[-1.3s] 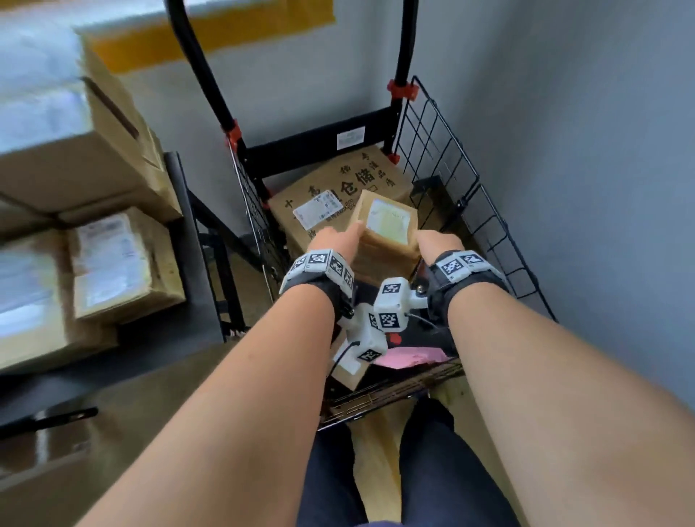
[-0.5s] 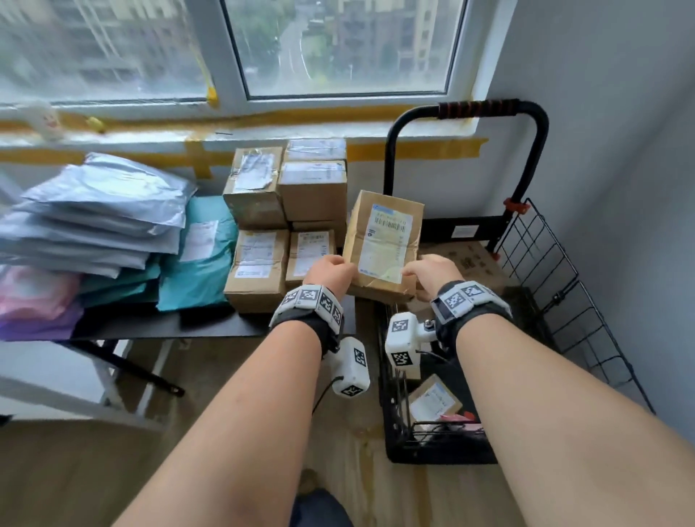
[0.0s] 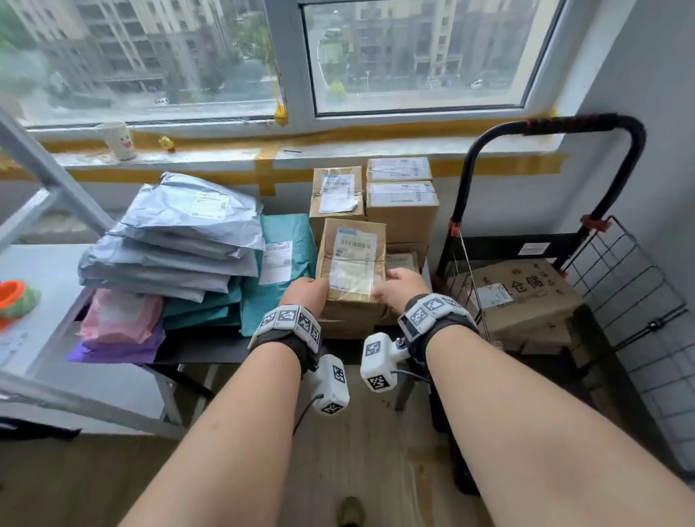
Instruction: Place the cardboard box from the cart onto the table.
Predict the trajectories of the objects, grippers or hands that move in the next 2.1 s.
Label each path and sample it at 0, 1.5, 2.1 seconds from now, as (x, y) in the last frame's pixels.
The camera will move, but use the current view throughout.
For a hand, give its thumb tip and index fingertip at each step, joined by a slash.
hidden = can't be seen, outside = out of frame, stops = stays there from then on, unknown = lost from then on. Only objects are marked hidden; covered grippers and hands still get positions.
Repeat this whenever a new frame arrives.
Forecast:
cardboard box with yellowish label: (352, 264) (330, 263) (330, 263)
left hand: (321, 282)/(322, 294) (496, 290)/(500, 268) (589, 369)/(571, 370)
right hand: (371, 293)/(374, 280) (577, 347)/(567, 340) (666, 400)/(649, 393)

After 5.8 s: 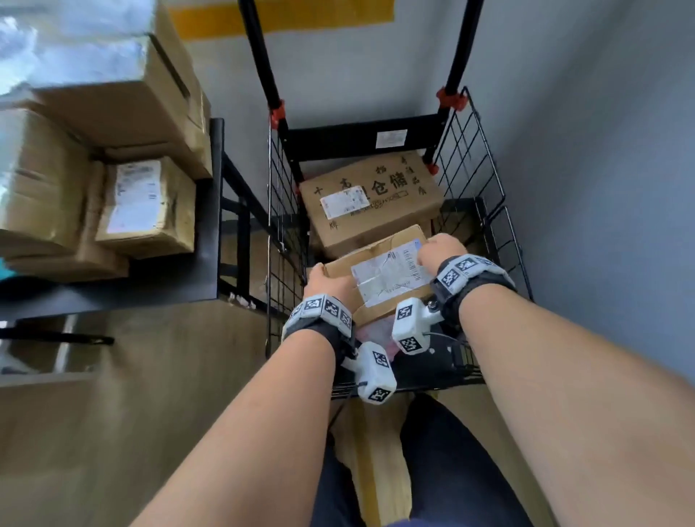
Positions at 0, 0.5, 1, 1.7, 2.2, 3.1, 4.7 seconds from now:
flat cardboard box with white label: (382, 274) (311, 248) (152, 193) (50, 188) (62, 174) (84, 161) (84, 161)
left hand: (353, 279)/(334, 270) (279, 244)/(249, 245) (121, 224)/(107, 229) (1, 217)/(4, 229) (2, 208)/(9, 207) (109, 173)/(129, 151) (365, 265)/(363, 270)
right hand: (422, 254)/(425, 253) (379, 220)/(368, 191) (219, 173)/(239, 134) (103, 205)/(148, 176) (110, 207)/(130, 205) (219, 214)/(233, 188) (411, 272)/(414, 273)

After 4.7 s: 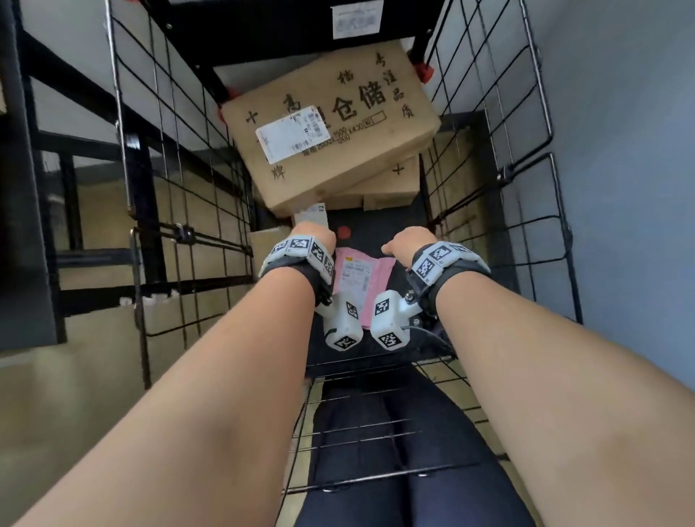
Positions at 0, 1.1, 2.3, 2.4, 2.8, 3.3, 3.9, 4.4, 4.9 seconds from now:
pink mailer bag: (361, 283) (361, 288) (364, 259) (366, 255) (356, 235) (279, 232) outside outside outside
left hand: (323, 240)/(321, 245) (327, 290)/(326, 278) (331, 265)/(333, 258) (326, 262)/(321, 252) (306, 282)/(307, 282) (139, 369)/(164, 374) unknown
right hand: (390, 247)/(395, 244) (367, 286)/(386, 282) (386, 257)/(392, 252) (394, 249)/(391, 248) (418, 233)/(411, 248) (322, 292)/(343, 291) unknown

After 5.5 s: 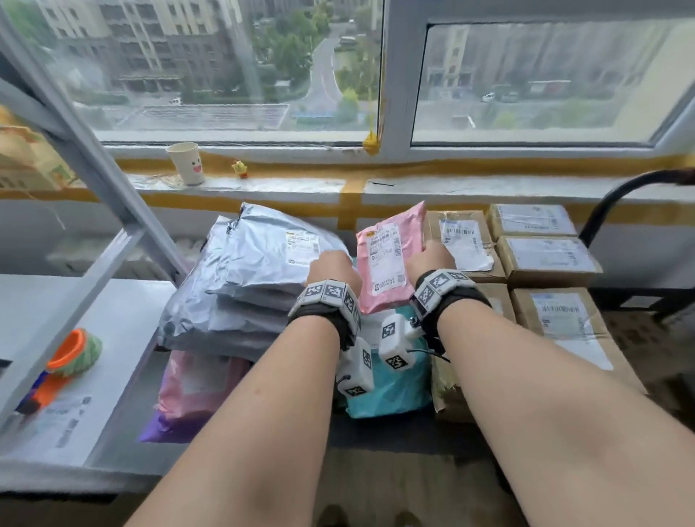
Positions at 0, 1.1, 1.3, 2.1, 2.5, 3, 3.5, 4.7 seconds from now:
pink mailer bag: (389, 259) (381, 263) (384, 281) stops
stack of grey mailer bags: (255, 277) (273, 278) (268, 279) (266, 280) (268, 276) (259, 272) (264, 281) (261, 293)
left hand: (343, 269)/(347, 264) (302, 268)/(304, 266) (279, 269)/(279, 257) (211, 292)/(191, 275) (202, 300)/(178, 291) (179, 304)/(154, 305) (189, 306)/(173, 321) (196, 312)/(190, 303)
right hand: (417, 254)/(417, 257) (372, 262)/(378, 260) (345, 279)/(352, 281) (296, 294)/(314, 299) (287, 300)/(311, 303) (272, 298)/(279, 296) (264, 319)/(272, 319) (247, 289)/(300, 264)

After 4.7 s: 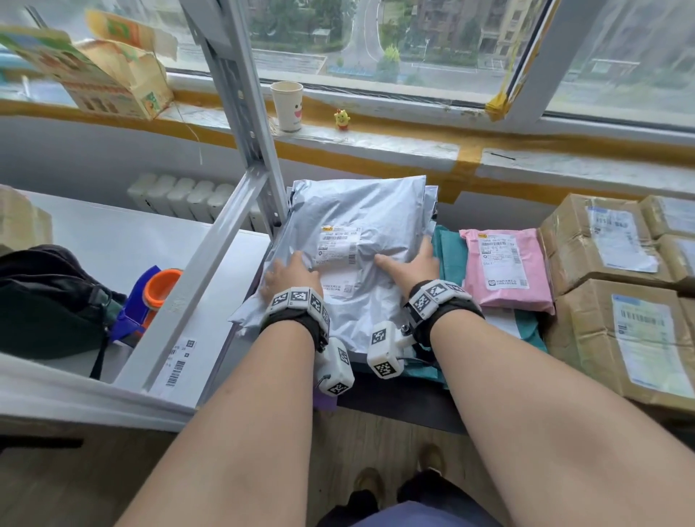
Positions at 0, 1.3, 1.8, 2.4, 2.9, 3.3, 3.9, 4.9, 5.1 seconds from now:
left hand: (312, 272)/(302, 261) (304, 269)/(295, 243) (318, 264)/(314, 233) (466, 274)/(470, 235) outside outside outside outside outside/(694, 446)
right hand: (375, 256)/(425, 235) (378, 262)/(385, 232) (401, 266)/(404, 238) (546, 284)/(546, 257) outside outside outside outside outside

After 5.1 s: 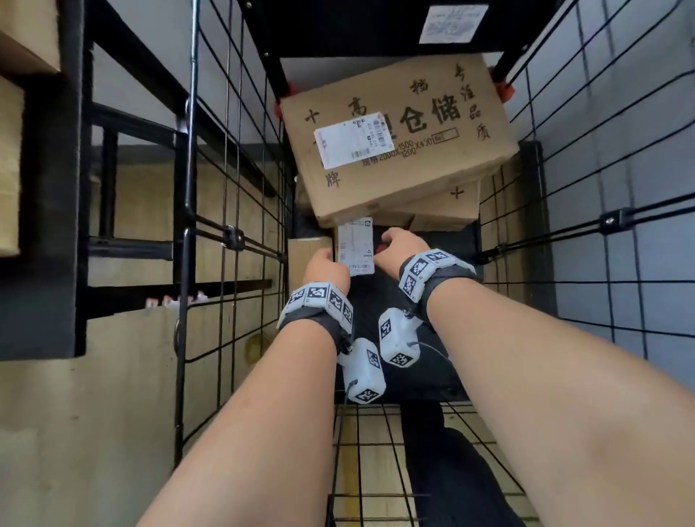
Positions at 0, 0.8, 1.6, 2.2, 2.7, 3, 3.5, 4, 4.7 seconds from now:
small taped cardboard box: (305, 261) (312, 270) (368, 277) hidden hidden hidden hidden hidden hidden
left hand: (334, 262)/(330, 248) (315, 298)/(299, 287) (308, 263)/(313, 249) (439, 282)/(300, 302) unknown
right hand: (382, 254)/(384, 240) (335, 267)/(334, 252) (395, 243)/(385, 246) (610, 194)/(548, 188) unknown

